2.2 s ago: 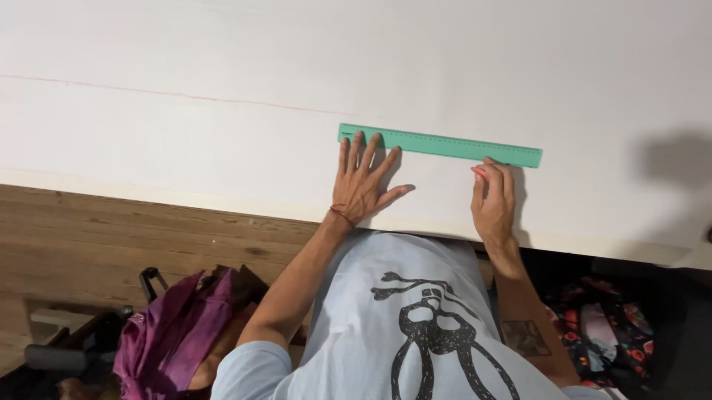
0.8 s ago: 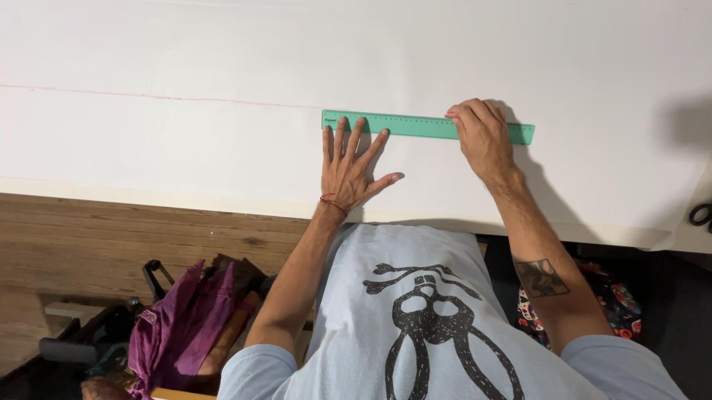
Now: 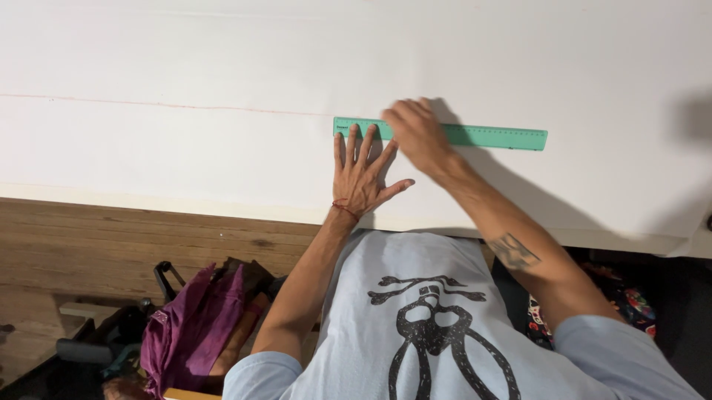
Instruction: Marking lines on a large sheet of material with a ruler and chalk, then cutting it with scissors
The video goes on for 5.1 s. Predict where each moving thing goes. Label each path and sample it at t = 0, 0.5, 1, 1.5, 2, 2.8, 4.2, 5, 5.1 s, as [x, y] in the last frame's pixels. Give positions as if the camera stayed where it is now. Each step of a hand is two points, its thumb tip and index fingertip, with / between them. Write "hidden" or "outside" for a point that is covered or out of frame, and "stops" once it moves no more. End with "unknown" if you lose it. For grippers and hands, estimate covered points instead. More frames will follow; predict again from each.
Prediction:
green plastic ruler: [441, 134] [443, 136] [529, 146] [540, 142] [538, 141] [536, 140] [575, 162] [644, 153] [643, 153]
pink tailor's chalk: [387, 117] [378, 146] [566, 167] [589, 164] [586, 162] [567, 131] [594, 179] [696, 172] [696, 172]
left hand: [412, 185]/[397, 141] [406, 185]/[400, 146] [493, 194]/[487, 151] [501, 194]/[494, 148] [501, 196]/[494, 148] [501, 195]/[492, 147] [526, 218]/[525, 167] [601, 210]/[599, 162] [600, 209]/[598, 161]
right hand: [386, 127]/[381, 120] [379, 151]/[373, 143] [564, 168]/[564, 160] [587, 167]/[587, 158] [585, 164]/[585, 156] [569, 132]/[565, 128] [591, 178]/[590, 171] [694, 173]/[694, 166] [694, 173]/[694, 166]

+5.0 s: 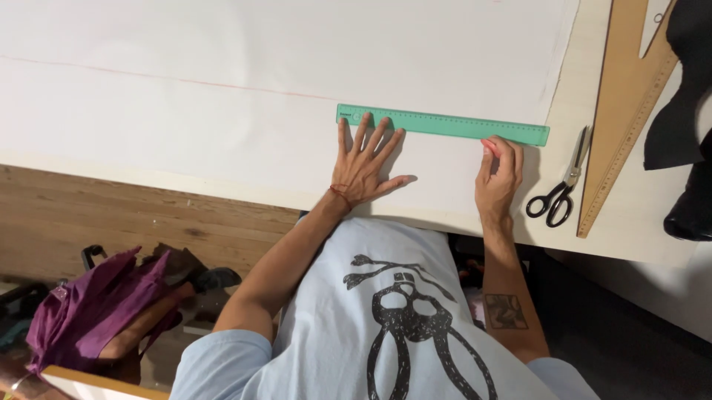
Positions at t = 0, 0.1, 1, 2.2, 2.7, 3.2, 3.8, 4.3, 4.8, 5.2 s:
green plastic ruler: [443, 124] [444, 125] [445, 125] [446, 127] [444, 124] [437, 135] [293, 156] [197, 103] [108, 38] outside
pink tailor's chalk: [489, 146] [490, 146] [490, 117] [343, 101] [489, 116] [599, 117] [388, 182] [269, 161] [184, 78] [28, 44]
left hand: [412, 180]/[404, 131] [412, 180]/[405, 130] [413, 180]/[406, 130] [407, 181]/[401, 135] [412, 178]/[405, 129] [406, 184]/[398, 138] [279, 179]/[259, 159] [179, 114]/[161, 83] [91, 51]/[74, 33] outside
right hand: [488, 146]/[488, 139] [489, 146]/[488, 139] [491, 116]/[488, 113] [345, 102]/[343, 102] [484, 112]/[480, 119] [605, 116]/[594, 115] [390, 187]/[384, 183] [270, 165]/[266, 161] [183, 79]/[178, 75] [32, 45]/[21, 42]

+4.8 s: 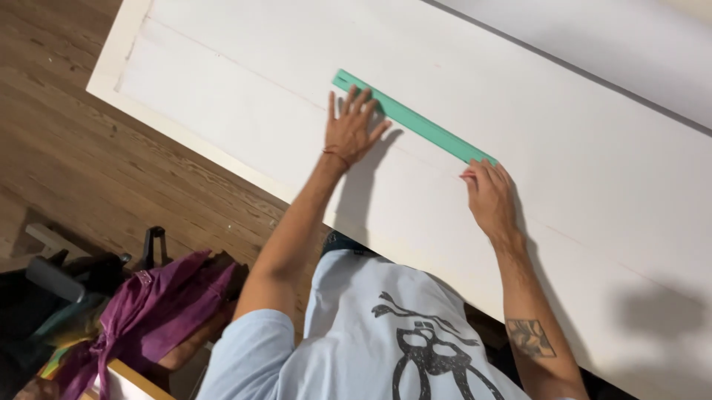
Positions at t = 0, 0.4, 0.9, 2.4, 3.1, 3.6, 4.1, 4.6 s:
green plastic ruler: [415, 121] [300, 46] outside outside outside outside outside [331, 22]
pink tailor's chalk: [467, 177] [353, 103] [305, 40] outside outside outside [266, 1] [366, 58]
left hand: [392, 124]/[377, 102] [281, 51]/[264, 30] outside outside outside outside outside [303, 35]/[297, 8]
right hand: [464, 176]/[465, 174] [353, 104]/[351, 101] [302, 41]/[302, 37] outside outside outside [263, 4]/outside [364, 58]/[365, 54]

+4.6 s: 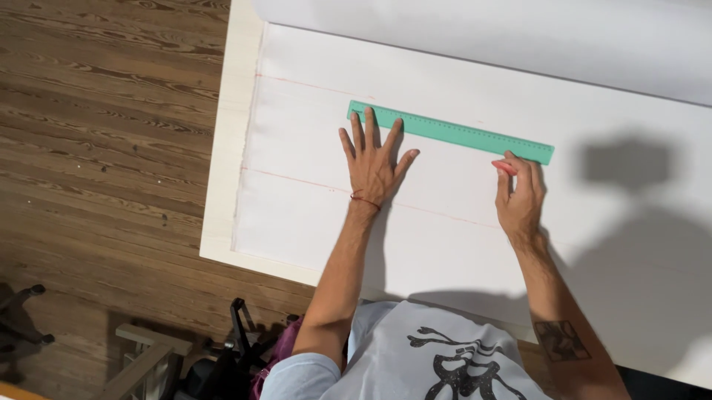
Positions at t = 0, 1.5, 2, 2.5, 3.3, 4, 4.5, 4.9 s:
green plastic ruler: [449, 132] [454, 127] [458, 127] [506, 155] [569, 159] stops
pink tailor's chalk: [504, 167] [466, 114] [352, 90] [559, 199] [624, 193] [630, 180] [596, 145] [587, 142]
left hand: [419, 151]/[399, 120] [424, 153]/[404, 115] [415, 157]/[397, 115] [472, 183]/[456, 144] [530, 190]/[518, 149] [536, 189]/[519, 147] stops
right hand: [501, 166]/[502, 162] [465, 116]/[463, 114] [351, 96]/[353, 94] [557, 198]/[556, 192] [620, 194]/[624, 187] [624, 180]/[626, 174] [597, 148]/[596, 144] [589, 142]/[586, 142]

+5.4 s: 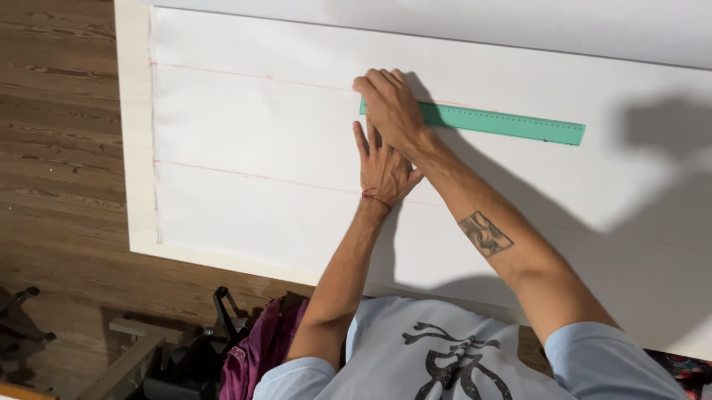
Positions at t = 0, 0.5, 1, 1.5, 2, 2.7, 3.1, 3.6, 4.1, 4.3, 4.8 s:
green plastic ruler: [472, 120] [518, 135] [567, 140] [567, 136] [568, 136] [568, 137] [568, 135] [567, 134] [563, 133] [570, 137] [618, 170]
pink tailor's chalk: [358, 87] [568, 167] [626, 155] [599, 124] [591, 122] [594, 124] [586, 121] [462, 105] [586, 120] [660, 138] [692, 189]
left hand: [433, 160]/[409, 116] [484, 181]/[469, 136] [528, 183]/[516, 140] [529, 181]/[516, 136] [530, 181]/[515, 135] [529, 181]/[516, 136] [531, 181]/[516, 134] [529, 179]/[510, 138] [529, 181]/[512, 132] [529, 182]/[513, 135] [574, 213]/[568, 168]
right hand: [378, 99]/[358, 93] [567, 167]/[564, 164] [622, 155]/[620, 151] [606, 124]/[596, 126] [601, 125]/[587, 125] [602, 125]/[591, 126] [603, 122]/[585, 123] [470, 109]/[460, 107] [583, 120]/[582, 121] [657, 143]/[654, 136] [683, 188]/[687, 183]

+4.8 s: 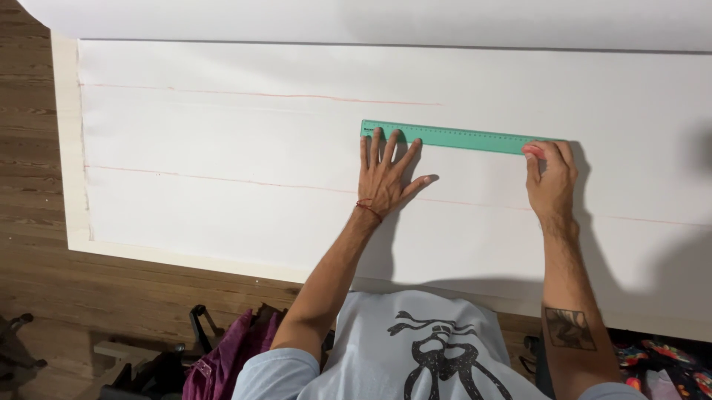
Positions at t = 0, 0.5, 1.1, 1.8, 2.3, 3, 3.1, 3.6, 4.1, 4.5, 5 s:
green plastic ruler: [466, 139] [513, 127] [521, 120] [521, 119] [521, 118] [520, 122] [533, 128] [618, 132] stops
pink tailor's chalk: [533, 151] [584, 143] [569, 108] [540, 109] [462, 104] [672, 141] [705, 164] [705, 157] outside outside [677, 119]
left hand: [433, 181]/[421, 140] [480, 176]/[472, 130] [486, 167]/[476, 125] [487, 166]/[476, 124] [489, 167]/[476, 122] [488, 169]/[479, 127] [499, 176]/[492, 132] [588, 183]/[576, 137] stops
right hand: [527, 152]/[527, 146] [577, 145]/[579, 138] [569, 106]/[561, 107] [545, 110]/[540, 109] [465, 108]/[458, 103] [661, 140]/[661, 141] [690, 159]/[696, 156] [701, 158]/[703, 153] [706, 148]/[709, 142] [711, 141]/outside [674, 120]/[671, 118]

